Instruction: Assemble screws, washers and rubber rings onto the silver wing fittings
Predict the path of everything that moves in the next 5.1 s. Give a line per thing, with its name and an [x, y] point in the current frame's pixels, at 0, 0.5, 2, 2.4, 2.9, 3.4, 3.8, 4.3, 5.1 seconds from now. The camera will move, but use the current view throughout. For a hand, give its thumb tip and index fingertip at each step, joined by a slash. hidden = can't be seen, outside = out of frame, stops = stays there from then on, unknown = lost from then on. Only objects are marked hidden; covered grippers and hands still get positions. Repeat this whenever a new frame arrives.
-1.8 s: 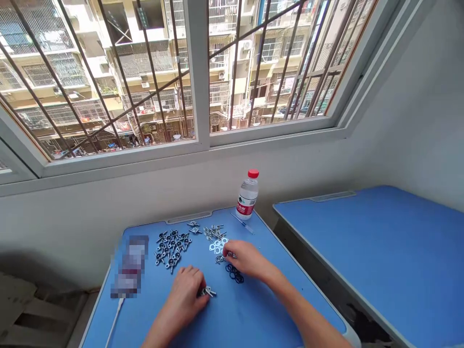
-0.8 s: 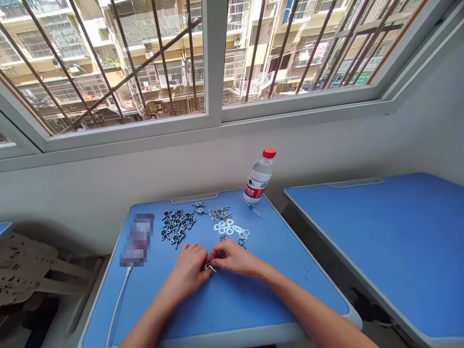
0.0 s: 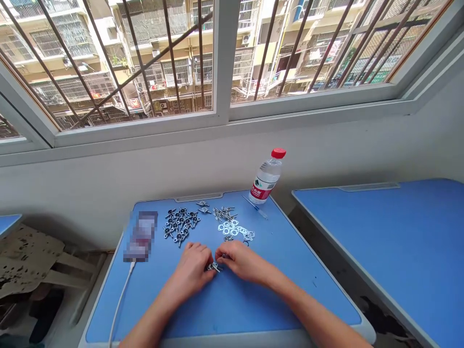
small dark hex key: hidden hidden hidden hidden hidden [235, 248] [222, 254] stops
right hand: [223, 260]/[219, 268] [224, 260]/[220, 268] [219, 259]/[217, 266] [219, 259]/[219, 266] [219, 260]/[219, 266] [222, 232]/[222, 245] [221, 237]/[221, 253] [216, 246]/[217, 260] [214, 250]/[212, 256]

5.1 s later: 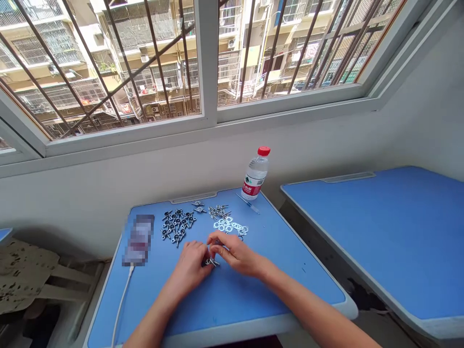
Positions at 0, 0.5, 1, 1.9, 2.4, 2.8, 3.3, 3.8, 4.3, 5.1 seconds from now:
right hand: [210, 246]/[209, 252] [212, 247]/[204, 249] [215, 245]/[205, 244] [211, 251]/[204, 251] [212, 249]/[209, 251] [213, 246]/[205, 246] [212, 249]/[205, 249] [213, 247]/[207, 247] [215, 244]/[205, 242] [214, 242]/[212, 244]

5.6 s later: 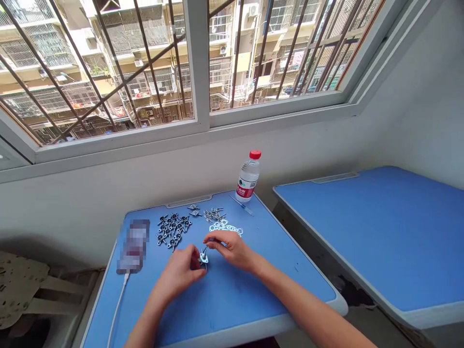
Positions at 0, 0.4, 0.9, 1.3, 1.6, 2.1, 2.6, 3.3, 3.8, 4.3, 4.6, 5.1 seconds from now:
small dark hex key: [206, 248] [227, 240] [225, 247] [223, 250] [221, 261] [208, 254] [208, 257] [206, 254] hidden hidden hidden hidden
small silver screw: hidden hidden hidden hidden hidden hidden hidden hidden hidden [219, 241] [213, 247] [204, 254]
left hand: [201, 271]/[202, 264] [199, 265]/[210, 254] [205, 262]/[207, 261] [204, 262]/[206, 263] [203, 264]/[206, 257] [201, 264]/[206, 262] [200, 265]/[207, 264] [202, 263]/[206, 263] [201, 262]/[206, 261] [200, 262]/[205, 261] [200, 262]/[205, 261] [199, 263]/[206, 253]
right hand: [208, 242]/[206, 246] [223, 222]/[218, 223] [217, 231]/[212, 232] [212, 237]/[209, 240] [208, 248]/[207, 253] [209, 244]/[208, 249] [208, 250]/[206, 255] [208, 248]/[206, 255] [224, 231]/[222, 237] [226, 244]/[224, 249] [217, 249]/[213, 253] [209, 254]/[205, 262]

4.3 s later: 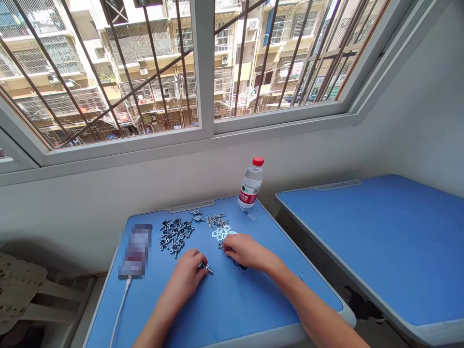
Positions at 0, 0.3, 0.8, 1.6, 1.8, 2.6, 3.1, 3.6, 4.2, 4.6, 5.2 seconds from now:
small dark hex key: hidden hidden hidden hidden hidden hidden hidden hidden hidden [217, 243] [211, 256]
small silver screw: [222, 247] [216, 254] [207, 261] hidden hidden [206, 259] [206, 258] [203, 260] [200, 263] [200, 264] [206, 262]
right hand: [229, 251]/[227, 257] [219, 256]/[216, 261] [212, 261]/[208, 269] [211, 264]/[208, 268] [211, 265]/[209, 269] [212, 261]/[210, 269] [212, 261]/[208, 268] [211, 260]/[211, 269] [216, 258]/[212, 263] [212, 245]/[211, 256] [210, 246]/[213, 256]

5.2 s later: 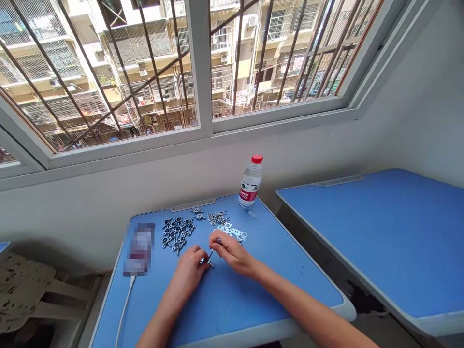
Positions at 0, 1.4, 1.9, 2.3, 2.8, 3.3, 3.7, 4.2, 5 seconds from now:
right hand: [211, 243]/[214, 252] [212, 249]/[201, 244] [211, 249]/[203, 249] [211, 246]/[205, 246] [211, 251]/[198, 249] [207, 246]/[202, 247] [212, 248]/[200, 246] [209, 245]/[206, 246] [212, 247]/[202, 243]

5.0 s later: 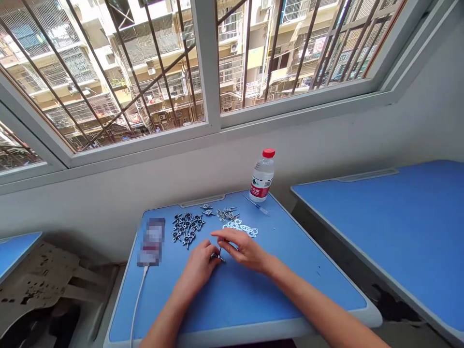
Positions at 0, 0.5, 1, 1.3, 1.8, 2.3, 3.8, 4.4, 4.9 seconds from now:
right hand: [220, 241]/[210, 237] [217, 241]/[215, 248] [219, 244]/[213, 243] [218, 243]/[215, 248] [217, 241]/[217, 245] [220, 241]/[216, 245] [214, 247]/[203, 247] [212, 244]/[205, 248] [223, 237]/[218, 236]

